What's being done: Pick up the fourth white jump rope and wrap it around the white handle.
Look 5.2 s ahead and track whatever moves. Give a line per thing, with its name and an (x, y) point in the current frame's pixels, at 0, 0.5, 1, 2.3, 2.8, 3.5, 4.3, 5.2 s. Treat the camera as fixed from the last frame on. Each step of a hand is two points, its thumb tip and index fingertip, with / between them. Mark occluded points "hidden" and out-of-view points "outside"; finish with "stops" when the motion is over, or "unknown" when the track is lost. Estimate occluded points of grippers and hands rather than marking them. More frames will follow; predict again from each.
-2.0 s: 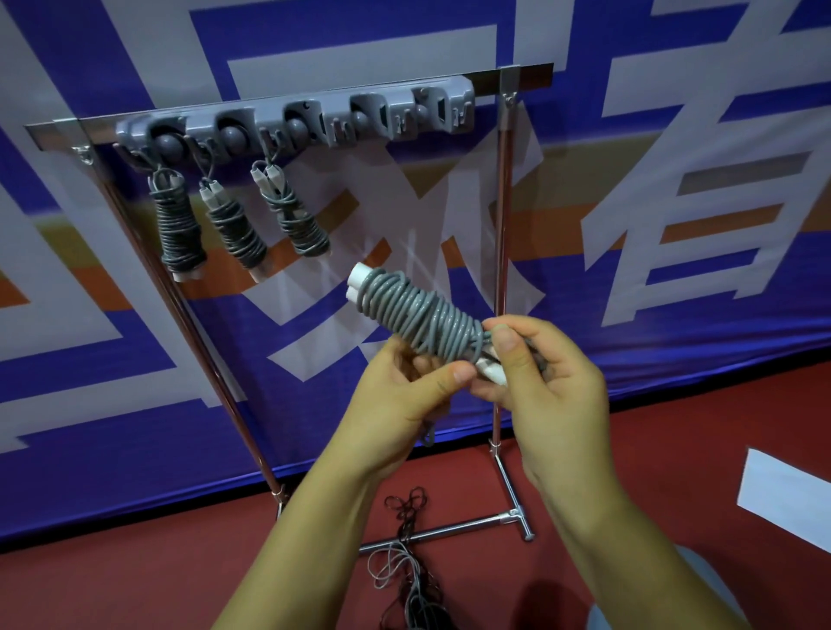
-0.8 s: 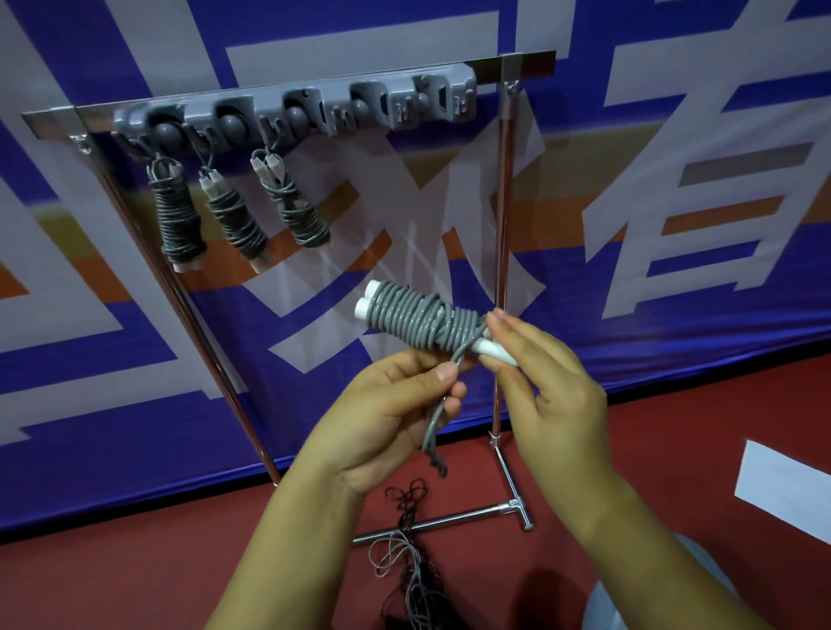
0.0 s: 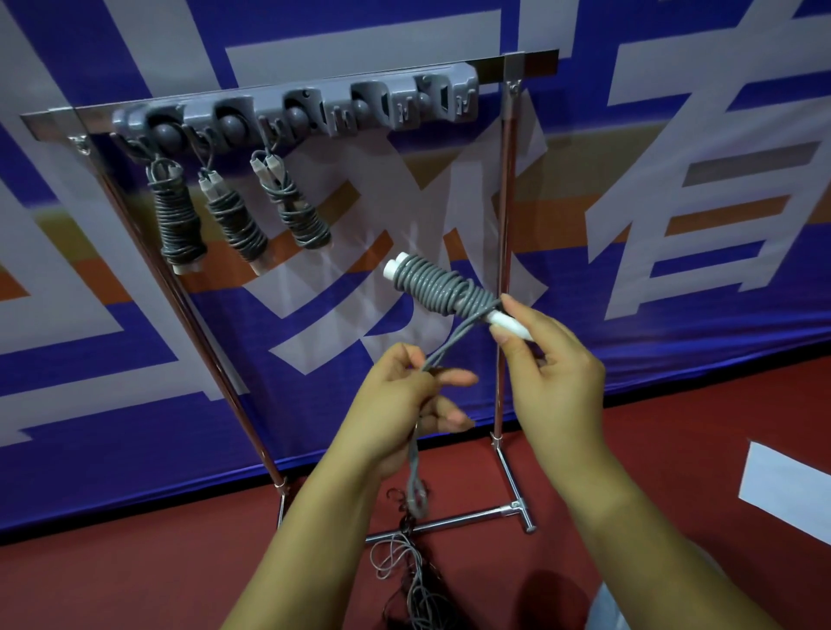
coiled jump rope with white handles: (449, 292) (453, 282) (455, 295) (444, 300) (435, 318) (413, 335) (452, 315) (450, 311)
left hand: (436, 384)/(432, 363) (451, 364)/(461, 361) (443, 353)/(472, 367) (448, 343)/(447, 359) (463, 383)/(432, 342) (458, 383)/(448, 353) (459, 386)/(464, 391) (449, 371)/(413, 385)
right hand: (498, 329)/(508, 290) (505, 319)/(514, 282) (501, 325)/(498, 303) (499, 335)/(463, 340) (480, 350)/(447, 376) (450, 404)/(461, 354) (499, 367)/(500, 341) (484, 352)/(489, 345)

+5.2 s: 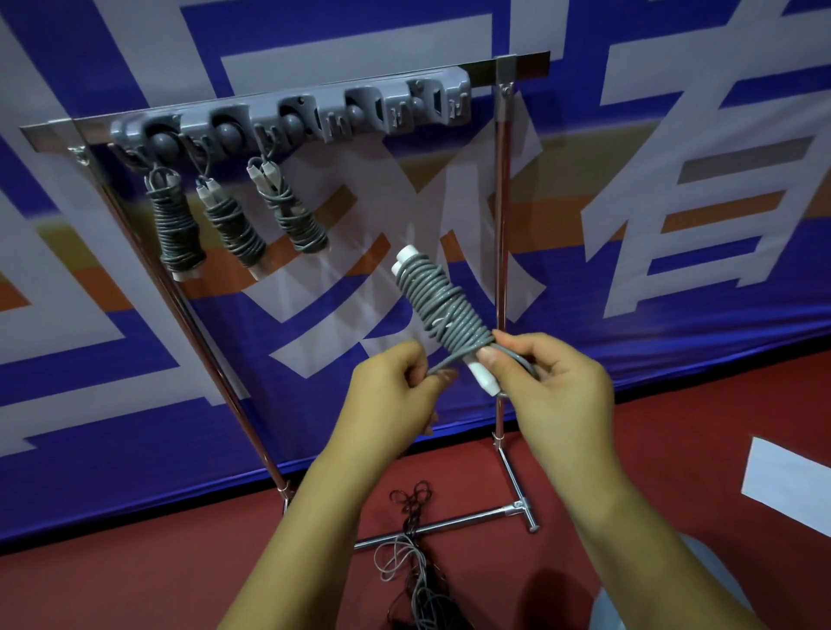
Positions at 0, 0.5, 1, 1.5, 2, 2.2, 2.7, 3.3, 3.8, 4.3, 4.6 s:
coiled jump rope with white handles: (445, 312) (453, 296) (445, 296) (440, 309) (399, 327) (414, 330) (397, 343) (439, 309) (465, 304) (467, 296) (462, 303)
left hand: (446, 371)/(410, 386) (462, 366)/(474, 367) (459, 355)/(477, 368) (453, 375)/(449, 370) (454, 397)/(441, 332) (455, 394)/(442, 339) (454, 383)/(428, 349) (430, 377)/(449, 421) (428, 378)/(425, 372) (417, 349)/(425, 383) (432, 377)/(413, 396)
right hand: (479, 352)/(484, 345) (491, 333)/(494, 325) (486, 337)/(485, 330) (496, 350)/(479, 342) (457, 364)/(437, 363) (465, 370)/(458, 349) (465, 386)/(445, 364) (495, 362)/(481, 329) (508, 345)/(487, 340) (508, 335)/(487, 330) (502, 342)/(481, 339)

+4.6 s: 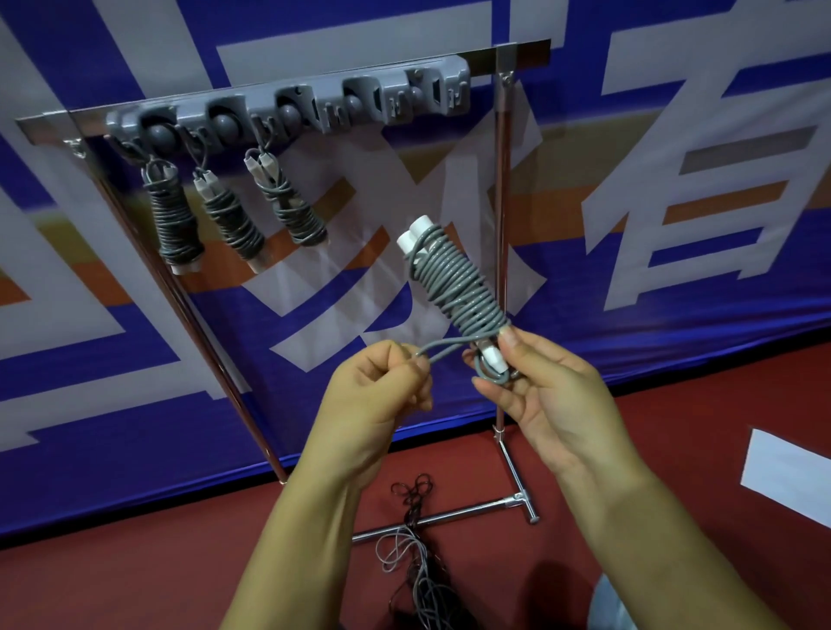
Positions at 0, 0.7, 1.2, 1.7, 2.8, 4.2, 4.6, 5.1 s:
coiled jump rope with white handles: (461, 294) (454, 296) (439, 292) (412, 353) (441, 411) (462, 403) (469, 399) (471, 409)
left hand: (431, 367)/(413, 387) (416, 388)/(449, 367) (435, 384)/(454, 347) (414, 361)/(418, 332) (451, 403)/(435, 325) (424, 318)/(442, 296) (413, 327)/(429, 298) (407, 348)/(425, 310)
right hand: (501, 332)/(480, 330) (492, 336)/(470, 336) (494, 333)/(463, 328) (482, 369)/(456, 357) (454, 352)/(446, 334) (453, 378)/(454, 299) (449, 392)/(452, 301) (443, 400)/(429, 332)

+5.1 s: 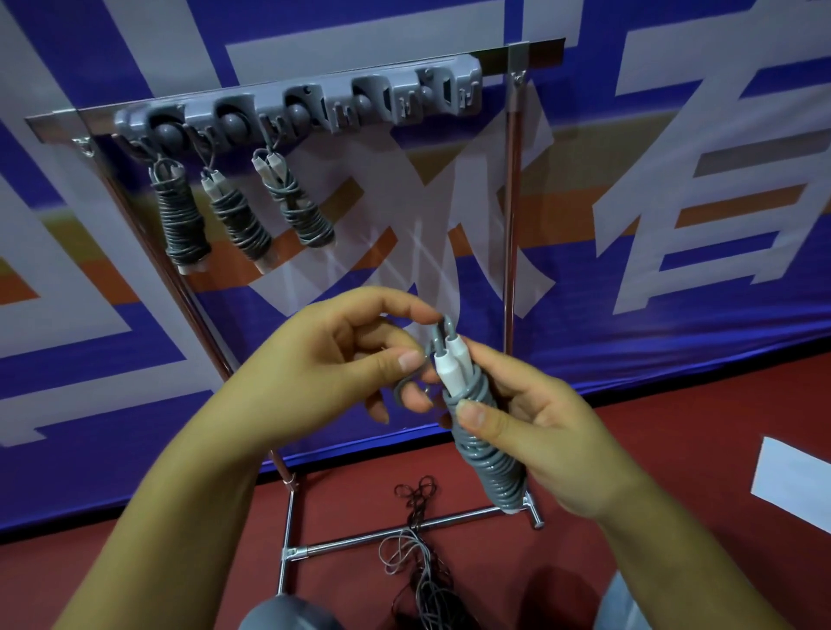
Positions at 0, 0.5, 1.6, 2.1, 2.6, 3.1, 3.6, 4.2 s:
coiled jump rope with white handles: (482, 422) (486, 424) (503, 467) (484, 445) (483, 428) (490, 454) (490, 448) (485, 444)
left hand: (417, 358)/(435, 318) (420, 393)/(442, 341) (453, 384)/(425, 363) (425, 332)/(404, 338) (439, 346)/(431, 333) (447, 378)/(443, 331) (420, 351)/(446, 336) (407, 405)/(418, 380)
right hand: (453, 412)/(439, 340) (459, 422)/(440, 352) (473, 406)/(418, 394) (477, 398)/(418, 350) (451, 420)/(436, 333) (471, 429)/(432, 345) (464, 425)/(428, 345) (441, 458)/(417, 385)

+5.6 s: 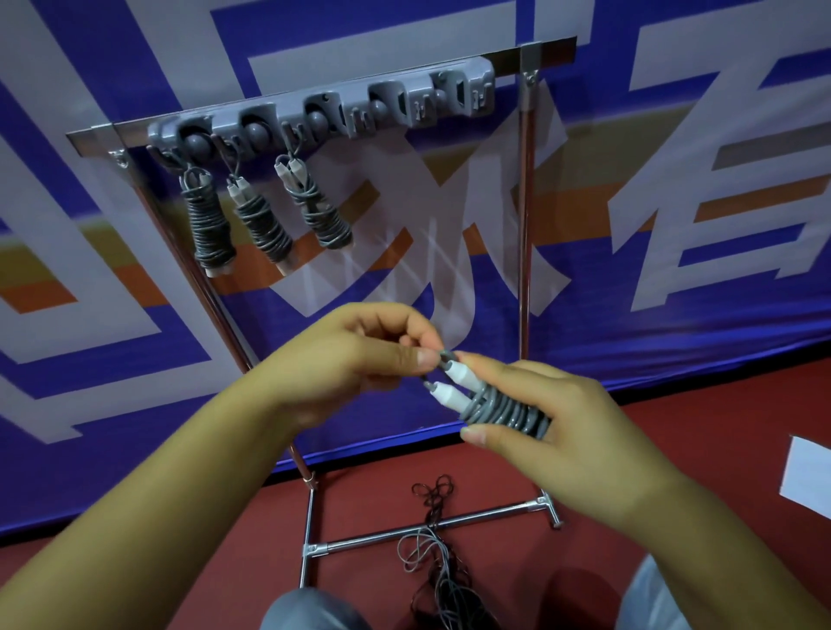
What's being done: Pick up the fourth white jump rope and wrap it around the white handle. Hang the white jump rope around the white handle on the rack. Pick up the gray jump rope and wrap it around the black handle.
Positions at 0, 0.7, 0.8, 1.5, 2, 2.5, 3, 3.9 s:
coiled jump rope with white handles: (501, 413) (484, 375) (476, 357) (377, 231) (388, 185) (385, 192) (377, 204) (377, 204)
gray jump rope with black handles: (438, 578) (438, 578) (438, 578) (438, 578) (438, 578) (438, 578) (438, 578) (452, 590)
left hand: (438, 370)/(442, 370) (428, 324)/(410, 325) (410, 312)/(401, 307) (349, 139)/(343, 145) (344, 111)/(345, 103) (350, 148)/(360, 120) (417, 404)/(414, 386) (444, 593)/(440, 588)
right hand: (461, 433)/(445, 350) (444, 399)/(434, 312) (442, 382)/(425, 295) (351, 173)/(353, 187) (360, 122)/(358, 132) (362, 138)/(362, 144) (436, 376)/(439, 359) (465, 605)/(470, 608)

